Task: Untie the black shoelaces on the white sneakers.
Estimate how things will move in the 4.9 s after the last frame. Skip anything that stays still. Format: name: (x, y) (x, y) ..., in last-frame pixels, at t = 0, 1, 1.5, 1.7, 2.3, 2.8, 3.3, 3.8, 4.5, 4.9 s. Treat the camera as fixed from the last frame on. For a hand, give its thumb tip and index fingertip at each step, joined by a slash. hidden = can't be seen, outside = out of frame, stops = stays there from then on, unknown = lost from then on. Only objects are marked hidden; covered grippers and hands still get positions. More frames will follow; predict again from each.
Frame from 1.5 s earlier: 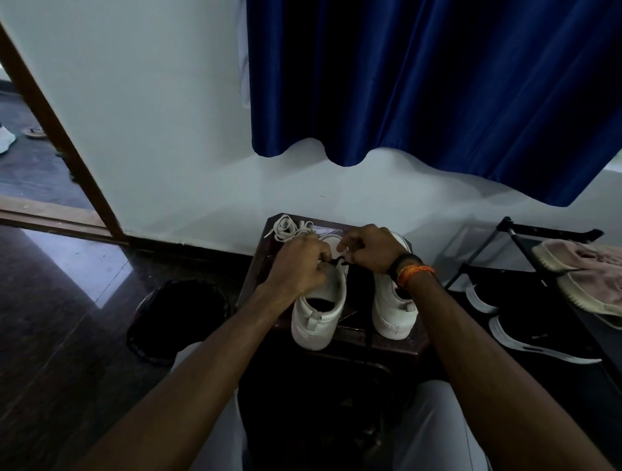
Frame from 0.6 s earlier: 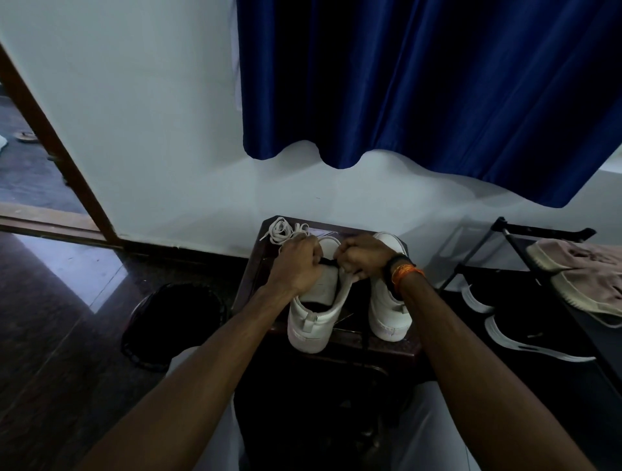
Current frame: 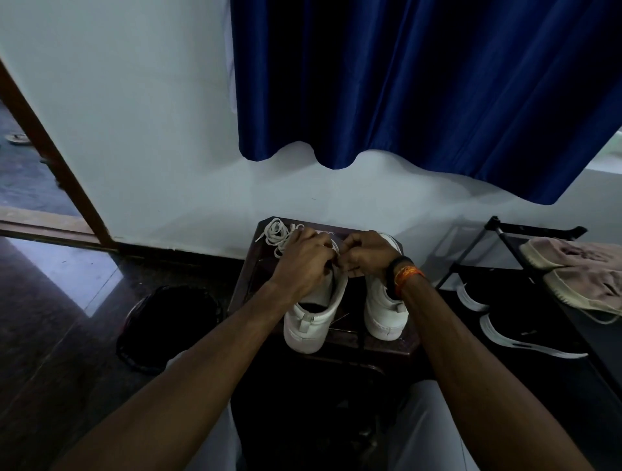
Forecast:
black shoelace: (332, 262) (326, 263) (309, 252) (319, 258) (331, 256) (317, 258) (325, 259) (312, 255) (317, 254) (315, 259)
left hand: (325, 270)/(326, 267) (318, 265)/(322, 257) (286, 233)/(287, 237) (312, 244)/(323, 236) (320, 253)/(332, 249) (305, 240)/(316, 235) (312, 248)/(311, 251) (279, 235)/(282, 223) (292, 239)/(295, 240) (288, 243)/(295, 235)
right hand: (339, 267)/(340, 257) (328, 266)/(338, 267) (342, 270)/(344, 268) (341, 269)/(340, 271) (339, 266)/(342, 265) (336, 269)/(343, 283) (337, 265)/(346, 276) stops

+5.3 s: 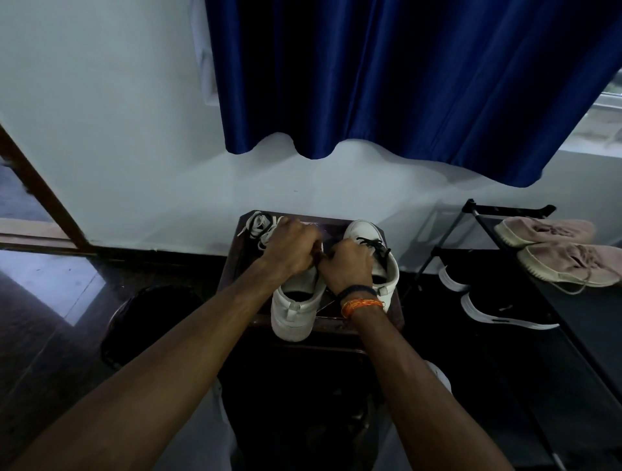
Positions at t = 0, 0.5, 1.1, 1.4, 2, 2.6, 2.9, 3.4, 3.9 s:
white sneaker: (297, 295) (300, 284) (298, 284) (297, 287) (300, 285) (296, 277) (296, 273) (297, 288) (297, 288)
black shoelace: (318, 253) (299, 249) (293, 249) (296, 239) (301, 226) (293, 249) (298, 251) (294, 252) (291, 252)
left hand: (316, 249)/(318, 246) (272, 225)/(270, 221) (259, 235)/(259, 227) (292, 260)/(282, 261) (298, 241)/(291, 252) (343, 279)/(337, 283) (344, 305)/(344, 306) (296, 258)/(285, 244) (288, 255)/(278, 250)
right hand: (320, 253)/(329, 263) (327, 257)/(335, 263) (311, 259)/(301, 241) (311, 230)/(300, 229) (316, 211)/(315, 220) (346, 230)/(324, 227) (312, 251)/(309, 249) (306, 249)/(306, 243) (289, 248)/(306, 256)

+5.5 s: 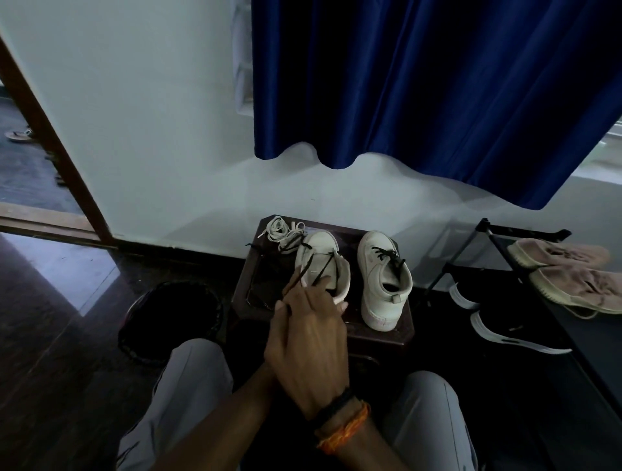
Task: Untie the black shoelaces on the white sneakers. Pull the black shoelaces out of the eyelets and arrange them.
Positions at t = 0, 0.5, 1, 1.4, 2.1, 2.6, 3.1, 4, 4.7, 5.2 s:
black shoelace: (313, 269) (309, 280) (305, 290) (316, 278) (333, 281) (323, 285) (319, 286) (334, 297) (359, 287) (342, 254)

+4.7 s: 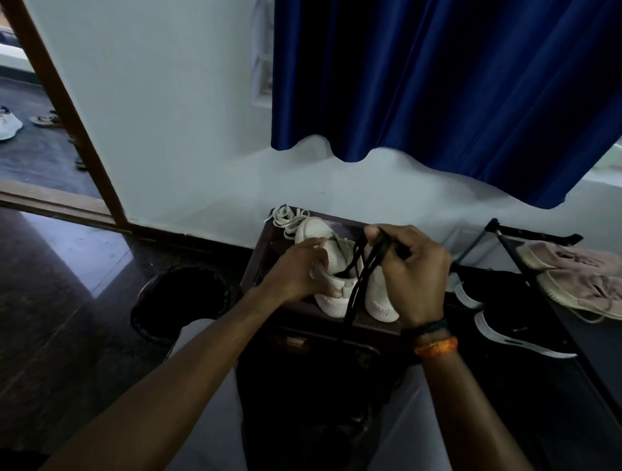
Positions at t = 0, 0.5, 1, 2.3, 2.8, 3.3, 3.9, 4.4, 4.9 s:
white sneaker: (329, 266) (340, 272) (334, 275) stops
black shoelace: (364, 272) (350, 240) (335, 231) (326, 182) (335, 190) (307, 202) (299, 183) (298, 181) (297, 215)
left hand: (340, 296)/(326, 273) (333, 295)/(331, 265) (343, 184)/(344, 184) (321, 167)/(315, 173) (306, 208)/(307, 226) (291, 158)/(305, 168) (299, 133)/(311, 148) (279, 142)/(291, 150) (276, 222)/(267, 192)
right hand: (372, 231)/(368, 225) (371, 191)/(358, 182) (348, 179)/(336, 178) (328, 219)/(334, 226) (356, 173)/(346, 179) (313, 197)/(309, 210) (303, 177)/(280, 196) (296, 189)/(286, 193) (288, 202)/(289, 216)

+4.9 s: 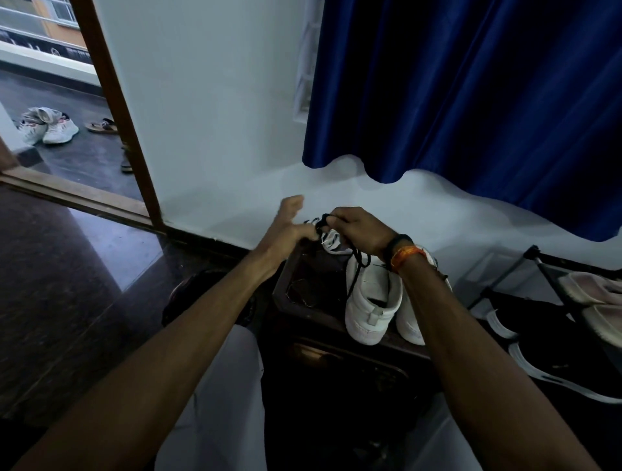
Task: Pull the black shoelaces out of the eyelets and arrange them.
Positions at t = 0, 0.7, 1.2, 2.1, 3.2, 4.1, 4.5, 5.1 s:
white sneaker: (371, 295) (371, 295) (371, 295) (371, 295) (371, 295) (387, 292) (397, 288) (435, 301)
black shoelace: (335, 231) (333, 220) (321, 207) (318, 241) (311, 264) hidden hidden hidden
left hand: (315, 236)/(307, 206) (326, 234)/(327, 228) (312, 197)/(322, 208) (316, 234)/(321, 237) (306, 265)/(305, 264) (390, 324)/(374, 303) (384, 313)/(371, 295) (417, 287)/(424, 268)
right hand: (328, 218)/(328, 231) (341, 223)/(342, 232) (300, 257)/(296, 257) (322, 245)/(322, 228) (317, 256)/(317, 252) (409, 297)/(419, 291) (409, 316)/(414, 315) (420, 316)/(415, 306)

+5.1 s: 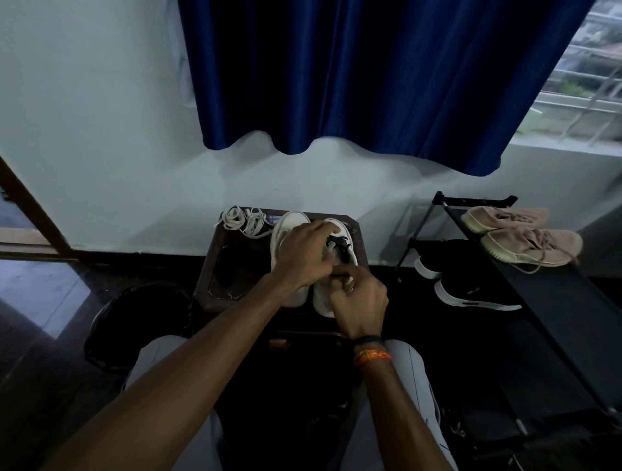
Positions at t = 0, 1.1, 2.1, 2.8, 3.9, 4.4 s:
black shoelace: (339, 244) (341, 243) (335, 242) (345, 249) (365, 236) (347, 249)
left hand: (331, 253)/(337, 233) (327, 234)/(331, 233) (255, 212)/(254, 207) (345, 268)/(346, 261) (354, 209)/(356, 222) (335, 259)/(324, 248)
right hand: (336, 279)/(332, 271) (348, 251)/(344, 238) (375, 232)/(371, 231) (359, 254)/(355, 250) (365, 239)/(358, 245) (370, 273)/(381, 299)

